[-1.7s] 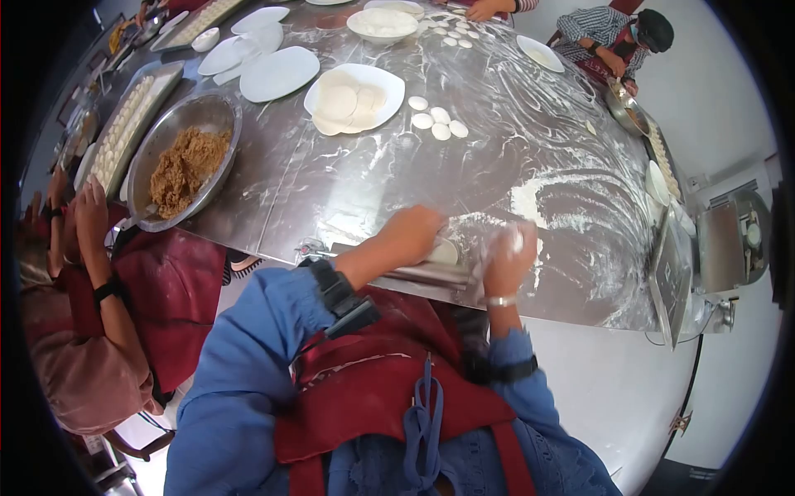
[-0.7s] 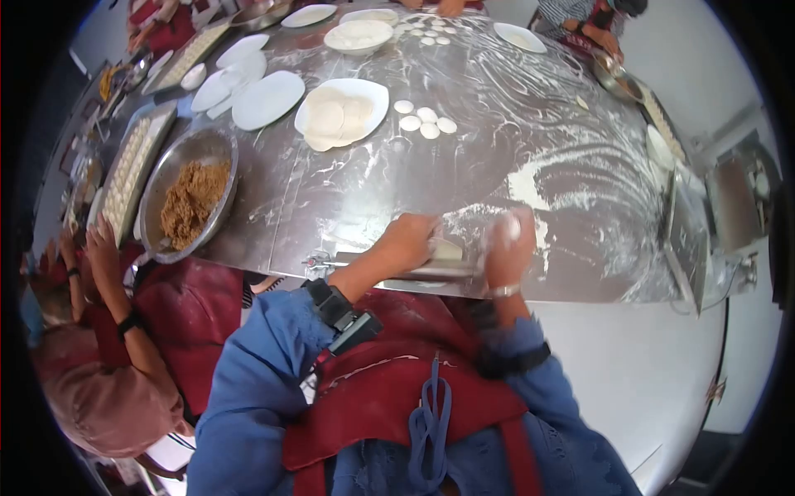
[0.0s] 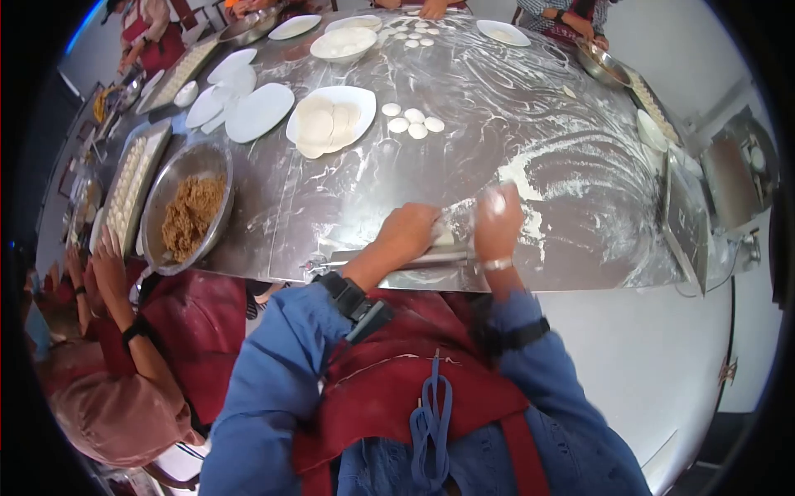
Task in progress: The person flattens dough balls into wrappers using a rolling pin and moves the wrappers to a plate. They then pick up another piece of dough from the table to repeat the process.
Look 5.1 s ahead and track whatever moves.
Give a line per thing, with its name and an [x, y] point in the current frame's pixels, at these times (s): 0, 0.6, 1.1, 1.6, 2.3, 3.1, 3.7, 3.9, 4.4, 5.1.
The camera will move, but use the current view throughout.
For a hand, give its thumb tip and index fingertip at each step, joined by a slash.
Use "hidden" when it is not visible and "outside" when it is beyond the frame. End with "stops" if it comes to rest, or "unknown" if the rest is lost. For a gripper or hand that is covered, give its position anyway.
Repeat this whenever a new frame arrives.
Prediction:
flat dough wrapper: [439, 236] [434, 246] [435, 238] [434, 267] [326, 122] stops
round white dough piece: [397, 125] [397, 125] [397, 125] [397, 125] [401, 127] [399, 225] [429, 242] [439, 248] stops
round white dough piece: [417, 130] [417, 130] [417, 130] [417, 130] [418, 131] [424, 199] stops
left hand: [433, 227]/[433, 219] [425, 234]/[426, 225] [430, 229]/[428, 222] [444, 231]/[438, 224] [413, 131]/[413, 115] [398, 215]/[395, 211] [435, 226]/[431, 223] [431, 236]/[428, 231] [441, 228]/[437, 224] [429, 231]/[428, 225]
right hand: [486, 194]/[492, 194] [489, 213]/[494, 213] [488, 192]/[492, 197] [482, 187]/[487, 185] [492, 215]/[496, 218] [492, 213]/[495, 218] [483, 185]/[487, 190] [491, 201]/[493, 209] [478, 182]/[485, 181] [489, 207]/[492, 209]

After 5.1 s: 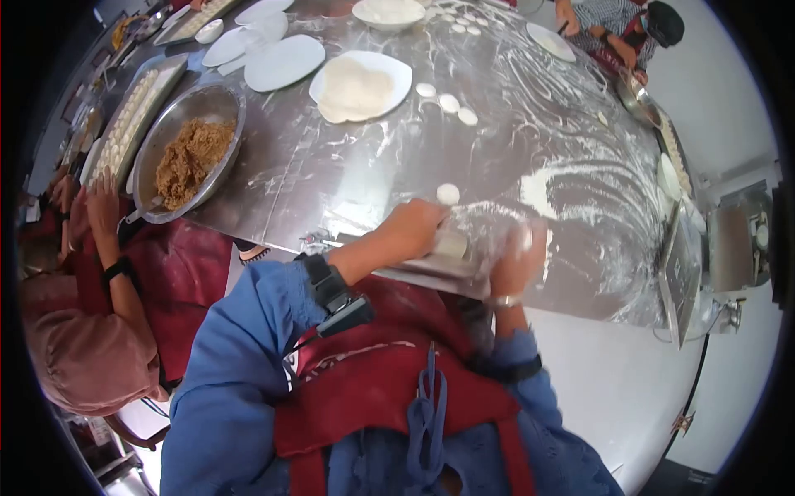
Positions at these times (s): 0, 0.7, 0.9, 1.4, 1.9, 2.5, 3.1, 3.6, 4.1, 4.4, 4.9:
metal rolling pin: [407, 257] [410, 239] [409, 260] [409, 253] [409, 240] [410, 248] [409, 261] [409, 252] [403, 260] [409, 254] [414, 257]
round white dough piece: [450, 244] [442, 254] [444, 245] [450, 239] [440, 255] [452, 237] [447, 244] [455, 241] [366, 91] [354, 88] [354, 88]
round white dough piece: [447, 193] [447, 193] [447, 193] [447, 193] [447, 193] [447, 193] [447, 193] [447, 193] [447, 193] [451, 196] [468, 207]
left hand: [444, 227]/[443, 220] [460, 218]/[460, 212] [441, 223]/[442, 219] [448, 227]/[449, 223] [457, 219]/[458, 217] [450, 225]/[450, 217] [440, 231]/[443, 225] [448, 232]/[447, 227] [360, 95]/[348, 75] [445, 194]/[458, 185] [471, 202]/[469, 191]
right hand: [511, 218]/[514, 221] [508, 189]/[511, 191] [511, 238]/[515, 239] [515, 211]/[516, 217] [507, 193]/[514, 195] [510, 208]/[516, 212] [511, 235]/[514, 237] [512, 221]/[516, 223] [515, 229]/[516, 234] [515, 216]/[519, 225] [515, 221]/[517, 223]

